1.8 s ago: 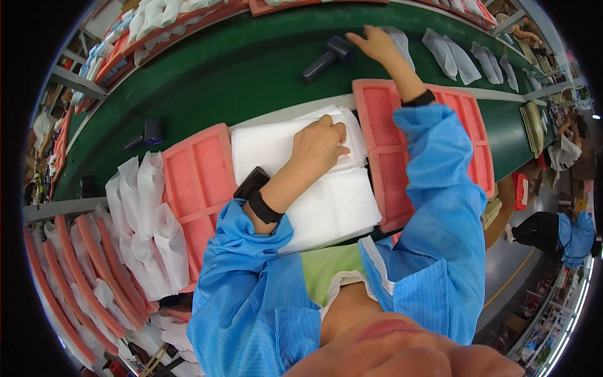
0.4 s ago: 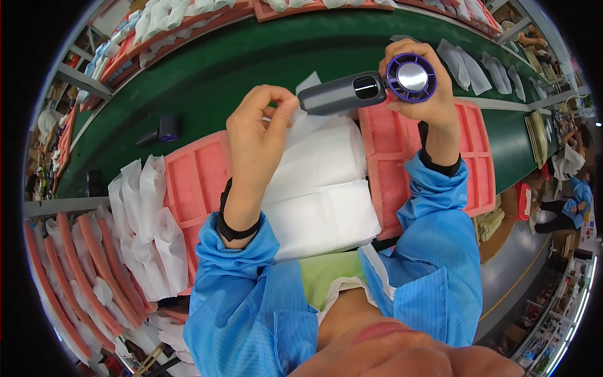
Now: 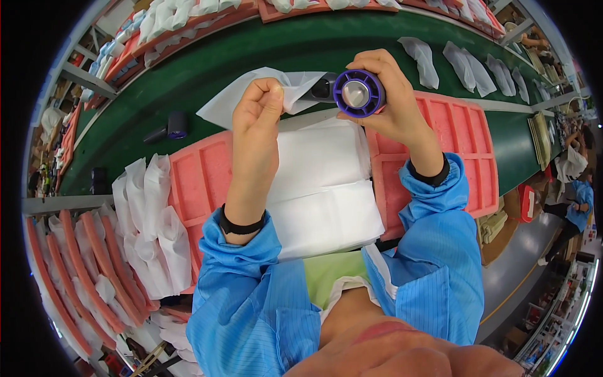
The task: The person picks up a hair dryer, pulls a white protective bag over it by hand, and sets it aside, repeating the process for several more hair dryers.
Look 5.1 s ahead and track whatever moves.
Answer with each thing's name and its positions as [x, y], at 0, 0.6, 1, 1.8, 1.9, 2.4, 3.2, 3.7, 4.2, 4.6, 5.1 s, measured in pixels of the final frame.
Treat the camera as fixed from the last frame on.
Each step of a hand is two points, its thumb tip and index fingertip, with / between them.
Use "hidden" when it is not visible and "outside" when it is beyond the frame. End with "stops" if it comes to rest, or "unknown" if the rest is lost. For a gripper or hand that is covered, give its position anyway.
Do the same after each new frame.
gray and purple hair dryer: [337, 90] [330, 116] [356, 92] [319, 91] [323, 87] [381, 43] [394, 48] stops
white protective bag: [254, 96] [295, 99] [348, 87] [312, 91] [312, 90] [379, 41] [394, 48] stops
gray and purple hair dryer: [170, 128] [170, 128] [170, 128] [170, 128] [170, 128] [170, 128] [185, 137] [302, 93] [397, 91] [341, 101] [331, 103]
white protective bag: hidden hidden hidden hidden hidden [289, 147] [289, 147] [289, 147] [318, 147] [306, 105] [305, 89]
left hand: [287, 91]/[284, 84] [312, 107]/[310, 98] [344, 127]/[336, 98] [339, 123]/[318, 107] [322, 108]/[303, 106] [362, 152]/[351, 139] [362, 143]/[361, 136] [345, 147]/[342, 144] [322, 122]/[319, 122] [295, 92]/[296, 89] [324, 122]/[327, 103]
right hand: [340, 114]/[349, 67] [323, 132]/[313, 81] [336, 102]/[342, 56] [330, 120]/[332, 86] [340, 112]/[340, 84] [383, 54]/[393, 47] [205, 117]/[219, 107] [344, 96]/[336, 50] [411, 108]/[411, 59] [353, 120]/[342, 76] [331, 116]/[313, 73]

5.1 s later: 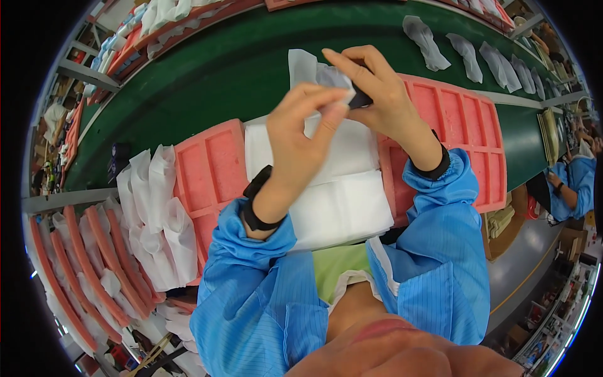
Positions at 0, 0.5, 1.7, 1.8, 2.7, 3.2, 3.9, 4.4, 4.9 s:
gray and purple hair dryer: [347, 89] [341, 95] [317, 75] [313, 81] [381, 37] [430, 44] stops
white protective bag: [316, 75] [326, 89] [318, 71] [320, 78] [380, 35] [430, 44] stops
gray and purple hair dryer: [119, 160] [119, 160] [119, 160] [119, 160] [122, 162] [230, 101] [421, 71] [392, 81] [425, 81]
white protective bag: hidden hidden hidden hidden [300, 147] [300, 147] [300, 147] [300, 147] [332, 134]
left hand: [336, 110]/[339, 89] [341, 107]/[331, 58] [302, 86]/[283, 81] [297, 83]/[281, 79] [131, 163]/[119, 166] [239, 99]/[221, 68] [361, 143]/[351, 128] [357, 143]/[349, 134] [337, 108]/[333, 105]
right hand: [343, 103]/[325, 58] [331, 111]/[346, 57] [334, 121]/[330, 92] [354, 116]/[342, 87] [390, 45]/[392, 29] [334, 88]/[337, 38] [438, 94]/[437, 47] [413, 97]/[397, 53] [440, 98]/[432, 57]

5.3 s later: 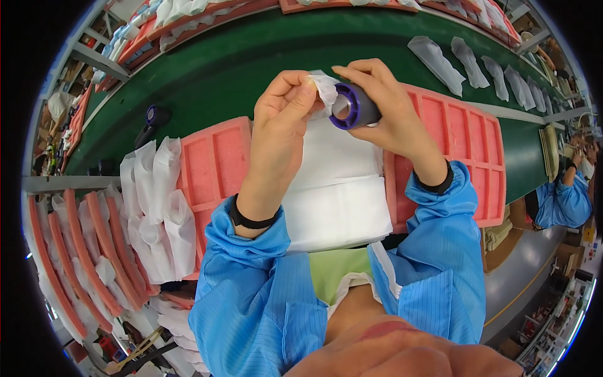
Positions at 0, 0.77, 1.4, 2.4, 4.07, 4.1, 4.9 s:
gray and purple hair dryer: [349, 105] [329, 100] [337, 79] [450, 68] stops
white protective bag: [320, 92] [319, 85] [344, 76] [450, 68] stops
gray and purple hair dryer: [153, 123] [153, 123] [153, 123] [191, 96] [434, 103] [434, 103] [337, 115]
white protective bag: hidden hidden hidden [316, 144] [324, 126] [324, 126] [313, 85]
left hand: [311, 78]/[319, 82] [352, 115]/[337, 66] [347, 110]/[325, 87] [211, 93]/[190, 85] [329, 103]/[324, 104] [327, 101]/[322, 103] [294, 81]/[297, 79]
right hand: [350, 123]/[339, 74] [345, 123]/[349, 61] [360, 102]/[360, 73] [379, 65]/[382, 43] [449, 105]/[456, 63] [448, 105]/[456, 63] [346, 123]/[333, 81]

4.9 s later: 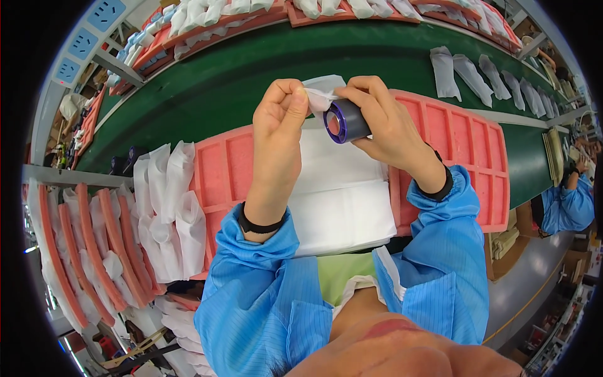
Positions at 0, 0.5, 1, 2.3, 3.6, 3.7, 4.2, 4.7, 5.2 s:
gray and purple hair dryer: [343, 118] [377, 93] [332, 121] [420, 58] [465, 77] stops
white protective bag: [322, 92] [358, 89] [325, 98] [420, 55] [465, 77] stops
gray and purple hair dryer: [134, 157] [134, 157] [134, 157] [134, 157] [366, 78] [393, 67] [393, 77] [430, 95] [401, 97]
left hand: [305, 88]/[307, 87] [370, 141]/[376, 122] [351, 139]/[335, 83] [343, 106]/[339, 101] [371, 90]/[351, 54] [384, 102]/[361, 71] [367, 155]/[360, 153] [356, 132]/[354, 128] [362, 124]/[360, 101]
right hand: [353, 129]/[340, 90] [364, 107]/[375, 60] [350, 137]/[354, 78] [410, 82]/[406, 67] [360, 92]/[364, 56] [382, 82]/[389, 48] [392, 95]/[395, 54] [425, 101]/[425, 61] [420, 108]/[435, 68]

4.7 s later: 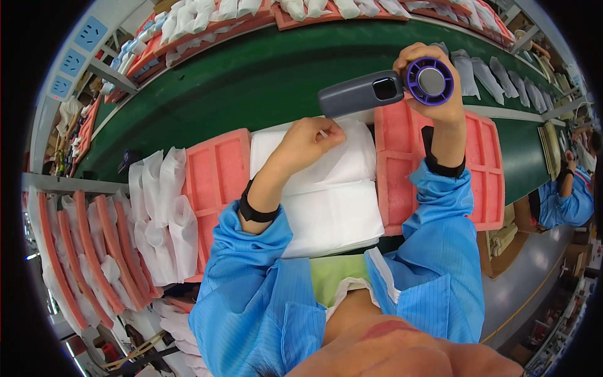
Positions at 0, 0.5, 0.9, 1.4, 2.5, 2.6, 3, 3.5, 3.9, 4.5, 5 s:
gray and purple hair dryer: [396, 88] [377, 92] [377, 99] [376, 100] [369, 95] [357, 86] [348, 102] [334, 103] [274, 88] [288, 89] [294, 89]
left hand: [341, 132]/[339, 128] [341, 124]/[341, 101] [356, 148]/[367, 112] [354, 151]/[365, 110] [352, 142]/[355, 111] [337, 118]/[334, 96] [270, 93]/[294, 91] [349, 114]/[364, 126] [270, 90]/[299, 83] [292, 87]/[310, 87] [301, 89]/[316, 88]
right hand: [407, 97]/[405, 56] [399, 104]/[411, 61] [398, 90]/[380, 48] [399, 91]/[385, 48] [388, 91]/[376, 47] [376, 86]/[379, 41] [367, 101]/[386, 71] [351, 80]/[348, 54] [330, 117]/[306, 138] [318, 130]/[311, 138] [319, 133]/[314, 143]

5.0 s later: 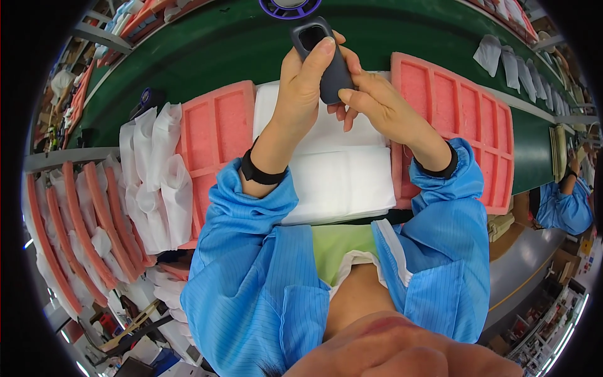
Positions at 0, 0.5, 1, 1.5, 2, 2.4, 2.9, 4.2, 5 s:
gray and purple hair dryer: [312, 40] [317, 40] [300, 50] [311, 50] [364, 68] [442, 34] [456, 63] [386, 73] [387, 56]
left hand: [327, 37]/[340, 40] [329, 38]/[343, 44] [313, 44]/[329, 42] [327, 46]/[342, 48] [335, 41]/[370, 75] [345, 49]/[356, 66] [379, 102]/[375, 90] [378, 85]/[375, 106] [356, 67]/[369, 91]
right hand: [340, 89]/[331, 99] [348, 78]/[341, 99] [343, 74]/[325, 68] [339, 72]/[331, 63] [383, 71]/[373, 14] [454, 53]/[466, 18] [470, 68]/[478, 28] [404, 68]/[383, 25] [408, 60]/[395, 19]

